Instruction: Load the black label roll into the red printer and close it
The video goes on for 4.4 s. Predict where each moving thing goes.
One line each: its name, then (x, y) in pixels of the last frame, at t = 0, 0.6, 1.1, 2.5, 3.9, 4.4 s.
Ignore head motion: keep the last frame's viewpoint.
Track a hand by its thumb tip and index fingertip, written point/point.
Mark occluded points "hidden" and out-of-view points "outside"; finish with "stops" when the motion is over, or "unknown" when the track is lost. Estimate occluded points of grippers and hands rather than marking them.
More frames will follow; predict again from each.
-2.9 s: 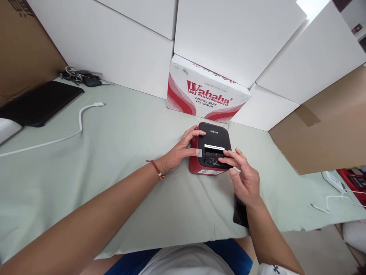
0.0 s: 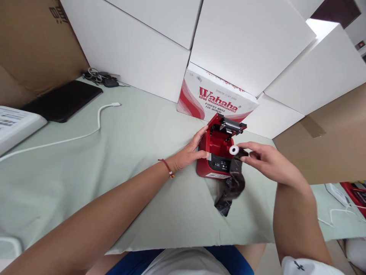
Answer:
black label roll with long tail: (237, 166) (222, 164) (223, 161) (226, 169) (240, 166) (250, 196)
left hand: (209, 155)/(208, 125) (209, 155)/(208, 125) (210, 154)/(208, 124) (211, 156)/(209, 132) stops
right hand: (241, 156)/(234, 148) (220, 151)/(211, 148) (225, 189)/(219, 183) (231, 190)/(224, 184) (240, 156)/(234, 148) (247, 176)/(242, 173)

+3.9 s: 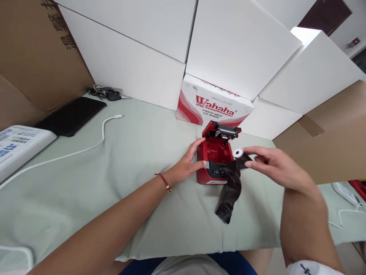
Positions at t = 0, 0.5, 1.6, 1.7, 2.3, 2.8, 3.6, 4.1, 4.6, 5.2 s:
black label roll with short tail: (224, 212) (224, 212) (220, 160) (220, 161) (221, 163) (224, 163) (223, 167) (223, 168) (219, 163) (240, 163)
black label roll with long tail: (237, 170) (251, 199) (253, 196) stops
left hand: (208, 162)/(207, 139) (207, 162)/(207, 138) (207, 162)/(206, 137) (207, 162)/(205, 137) (207, 159)/(204, 134) (211, 120)/(218, 127) (211, 162)/(215, 159) (210, 163)/(201, 132) (209, 162)/(205, 133) (209, 161)/(206, 135)
right hand: (238, 159)/(232, 152) (248, 179)/(244, 176) (219, 155)/(212, 152) (217, 156)/(213, 155) (230, 189)/(223, 181) (234, 190)/(226, 181) (232, 189)/(224, 183) (236, 190)/(227, 186) (233, 156)/(225, 156) (251, 157)/(243, 150)

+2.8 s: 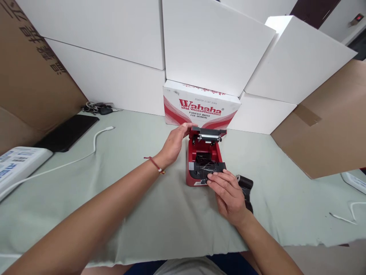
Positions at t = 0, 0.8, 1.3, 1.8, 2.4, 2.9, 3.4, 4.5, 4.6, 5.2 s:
black label roll with short tail: (205, 163) (207, 168) (206, 169) (204, 163) (220, 161) (219, 198) stops
black label roll with long tail: (246, 189) (246, 189) (246, 189) (246, 189) (246, 189) (246, 189) (237, 176) (207, 164) (207, 165) (211, 172)
left hand: (188, 121)/(200, 127) (194, 164)/(199, 160) (194, 164)/(186, 134) (194, 164)/(190, 135) (193, 163)/(191, 137) (193, 163)/(192, 137) (193, 162)/(191, 136) (192, 164)/(189, 135) (191, 163)/(187, 134) (189, 144)/(201, 151)
right hand: (219, 189)/(205, 181) (219, 189)/(206, 184) (221, 190)/(208, 186) (217, 155)/(210, 156) (231, 154)/(227, 148) (242, 176)/(237, 170) (242, 171)/(230, 166) (211, 190)/(204, 177) (213, 192)/(206, 181) (220, 192)/(208, 183)

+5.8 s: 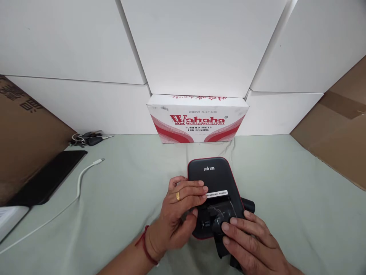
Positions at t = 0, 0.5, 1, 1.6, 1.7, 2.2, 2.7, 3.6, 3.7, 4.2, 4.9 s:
red and black label printer: (214, 195) (213, 195) (212, 188) (210, 188) (210, 188) (210, 188) (210, 188) (210, 188) (210, 188) (210, 188) (214, 190)
black label roll with short tail: (247, 208) (247, 208) (247, 208) (247, 208) (247, 208) (247, 208) (255, 246) (222, 191) (211, 199) (211, 200) (220, 210)
black label roll with long tail: (221, 218) (222, 217) (220, 211) (223, 206) (220, 203) (264, 232) outside stops
left hand: (194, 207)/(209, 202) (193, 210)/(179, 160) (195, 207)/(185, 156) (180, 182)/(182, 179) (177, 183)/(178, 185) (181, 191)/(186, 191) (184, 191)/(188, 194) (185, 188)/(190, 193) (185, 188)/(190, 193) (178, 161)/(185, 156) (194, 196)/(210, 200)
right hand: (238, 254)/(222, 242) (238, 251)/(227, 249) (262, 248)/(249, 241) (218, 186)/(214, 181) (217, 186)/(213, 182) (274, 202)/(265, 195) (256, 225)/(244, 220) (209, 185)/(205, 184) (205, 193)/(197, 186) (235, 237)/(213, 233) (236, 242)/(214, 234)

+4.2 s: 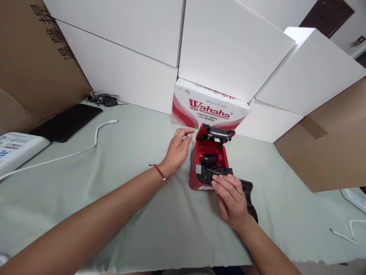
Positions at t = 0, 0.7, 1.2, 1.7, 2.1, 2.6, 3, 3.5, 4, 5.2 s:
red and black label printer: (210, 160) (212, 163) (212, 164) (212, 162) (212, 161) (212, 162) (212, 162) (213, 168) stops
black label roll with short tail: (211, 166) (216, 174) (212, 165) (212, 165) (212, 165) (212, 165) (210, 164) (215, 167) (213, 164) (208, 160)
black label roll with long tail: (248, 197) (248, 197) (248, 197) (246, 205) (251, 201) (238, 215) stops
left hand: (191, 134)/(195, 133) (204, 156)/(211, 166) (204, 166)/(206, 139) (203, 168)/(197, 134) (201, 157)/(202, 139) (190, 144)/(196, 139) (192, 146)/(199, 143) (194, 147)/(201, 149) stops
right hand: (223, 193)/(212, 182) (223, 196)/(212, 183) (256, 180)/(251, 171) (245, 190)/(238, 181) (255, 196)/(243, 186) (225, 153)/(218, 155) (217, 162)/(212, 160) (217, 167)/(213, 161) (220, 162)/(213, 154) (221, 162)/(218, 156)

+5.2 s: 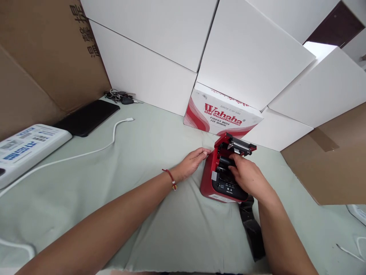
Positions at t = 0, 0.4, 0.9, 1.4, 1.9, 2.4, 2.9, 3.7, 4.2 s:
black label roll with short tail: (226, 166) (232, 162) (272, 189) (266, 222) stops
black label roll with long tail: (251, 225) (251, 225) (251, 225) (253, 220) (231, 178) (230, 174) (227, 175) (228, 187) (228, 187)
left hand: (209, 152)/(212, 154) (209, 152)/(213, 154) (208, 152)/(213, 154) (200, 160)/(203, 160) (202, 165)/(206, 166) (231, 206)/(233, 185) (232, 196)/(235, 200) (218, 180)/(228, 167) (218, 164)/(220, 151)
right hand: (232, 167)/(228, 161) (233, 162)/(230, 156) (280, 185)/(275, 181) (249, 202)/(239, 195) (238, 169)/(232, 162) (229, 165)/(224, 161) (243, 155)/(236, 152) (239, 182)/(228, 174) (256, 174)/(248, 165)

